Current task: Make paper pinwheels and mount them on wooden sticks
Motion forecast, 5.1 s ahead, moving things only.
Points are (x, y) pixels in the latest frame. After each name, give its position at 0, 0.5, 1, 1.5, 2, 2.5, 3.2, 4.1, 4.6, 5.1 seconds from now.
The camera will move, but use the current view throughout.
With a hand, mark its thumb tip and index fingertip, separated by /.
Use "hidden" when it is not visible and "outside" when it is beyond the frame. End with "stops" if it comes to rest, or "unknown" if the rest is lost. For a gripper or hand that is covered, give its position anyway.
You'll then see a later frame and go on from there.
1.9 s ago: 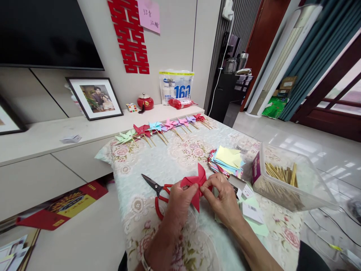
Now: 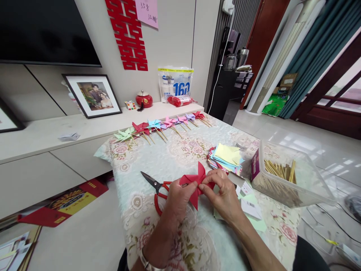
small metal thumbtack: hidden hidden hidden hidden hidden hidden hidden (229, 179) (205, 171) hidden
left hand: (201, 182)/(200, 183) (201, 183)/(202, 182) (204, 185)/(204, 185) (204, 185)/(202, 186) (200, 180)/(196, 182) (195, 177)/(194, 179) stops
right hand: (202, 183)/(203, 186) (204, 185)/(206, 163) (206, 188)/(206, 163) (204, 186)/(203, 165) (237, 178)/(235, 184) (232, 183)/(230, 188) (236, 182)/(237, 188) (232, 180)/(231, 183) (206, 175)/(206, 172) (201, 185)/(202, 182)

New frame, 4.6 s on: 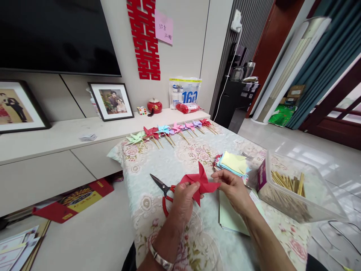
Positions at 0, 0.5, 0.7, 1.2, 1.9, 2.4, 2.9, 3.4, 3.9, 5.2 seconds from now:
red paper pinwheel: (201, 183) (202, 185) (202, 185) (206, 186) (210, 189) (208, 189) (207, 188) (200, 182) (205, 185) (208, 186)
small metal thumbtack: (213, 177) hidden hidden hidden hidden hidden hidden (224, 180) (207, 194) (209, 190)
left hand: (203, 181)/(202, 183) (204, 182)/(204, 184) (204, 183)/(205, 184) (207, 184)/(208, 185) (214, 188)/(216, 187) (211, 188)/(211, 188) (210, 186)/(212, 188) (203, 181)/(201, 183) (207, 186)/(206, 191) (210, 191)/(211, 191)
right hand: (214, 181)/(213, 178) (209, 190)/(210, 187) (209, 190)/(210, 186) (210, 189)/(212, 183) (214, 185)/(214, 182) (210, 188)/(212, 189) (212, 185)/(213, 188) (227, 181)/(227, 183) (210, 189)/(209, 196) (211, 188)/(211, 190)

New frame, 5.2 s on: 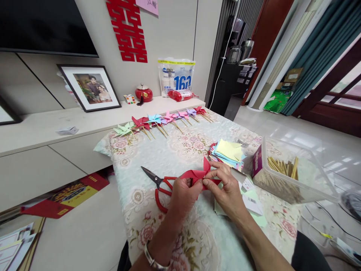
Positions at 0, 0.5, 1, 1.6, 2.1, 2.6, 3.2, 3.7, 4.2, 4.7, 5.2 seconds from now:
small metal thumbtack: (203, 180) (204, 180) (204, 179) (204, 179) (204, 185) (202, 187) (203, 187) stops
right hand: (205, 178)/(205, 180) (206, 177)/(207, 181) (206, 178)/(207, 180) (206, 177)/(207, 181) (206, 182)/(207, 187) stops

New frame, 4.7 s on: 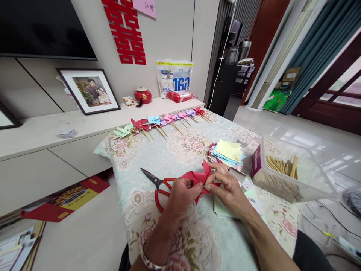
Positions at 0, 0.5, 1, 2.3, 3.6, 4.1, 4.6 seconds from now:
red paper pinwheel: (202, 179) (202, 179) (201, 177) (201, 178) (195, 174) stops
left hand: (204, 184)/(204, 187) (204, 185)/(203, 189) (202, 182)/(200, 190) (202, 182)/(200, 180) (199, 174)/(197, 174) stops
right hand: (206, 184)/(206, 189) (205, 184)/(206, 189) (204, 181)/(208, 180) (204, 179)/(213, 155) (208, 176)/(206, 166) (220, 170)/(215, 161) unknown

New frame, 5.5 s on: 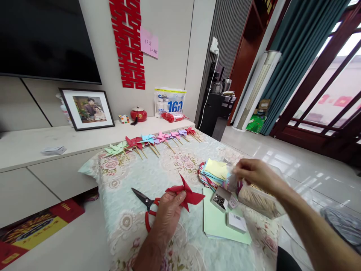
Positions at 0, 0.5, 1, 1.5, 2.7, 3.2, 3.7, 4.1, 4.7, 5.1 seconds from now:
red paper pinwheel: (186, 193) (178, 187) (190, 191) (201, 189) (195, 213) (194, 203) stops
thin wooden stick: (229, 178) (179, 206) (184, 203) (184, 203) (176, 184) (188, 190) (191, 191) stops
left hand: (187, 192)/(185, 189) (181, 186)/(179, 185) (190, 195)/(190, 192) (182, 189)/(183, 184) (179, 186)/(179, 181) (188, 195)/(190, 192) (192, 195)/(193, 195) (193, 196)/(192, 197) stops
right hand: (233, 171)/(238, 177) (188, 211)/(188, 204) (189, 194)/(191, 196) (197, 190)/(197, 188) (192, 215)/(194, 214) (196, 198)/(194, 199) (197, 196)/(194, 198) stops

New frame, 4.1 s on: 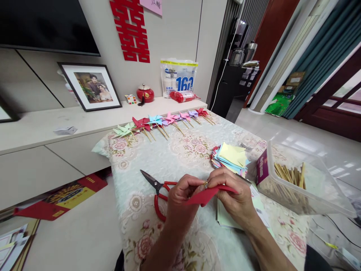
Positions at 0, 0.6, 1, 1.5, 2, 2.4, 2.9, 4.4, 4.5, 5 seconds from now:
red paper pinwheel: (208, 194) (207, 194) (207, 193) (207, 193) (207, 193) (207, 193) (208, 193) (210, 189) (210, 185) (202, 180)
left hand: (206, 187)/(205, 187) (207, 185)/(205, 187) (207, 187)/(205, 189) (205, 185)/(204, 188) (206, 185)/(204, 189) (206, 187)/(204, 190) (207, 188)/(206, 191) (206, 194)/(213, 192) (210, 195)/(213, 189) (206, 180)/(202, 184)
right hand: (212, 186)/(208, 189) (212, 188)/(208, 189) (211, 187)/(208, 189) (211, 188)/(208, 190) (210, 187)/(208, 190) (210, 186)/(209, 190) (210, 186)/(210, 189) (212, 184)/(210, 186) (213, 183)/(211, 184) (210, 178)/(209, 165)

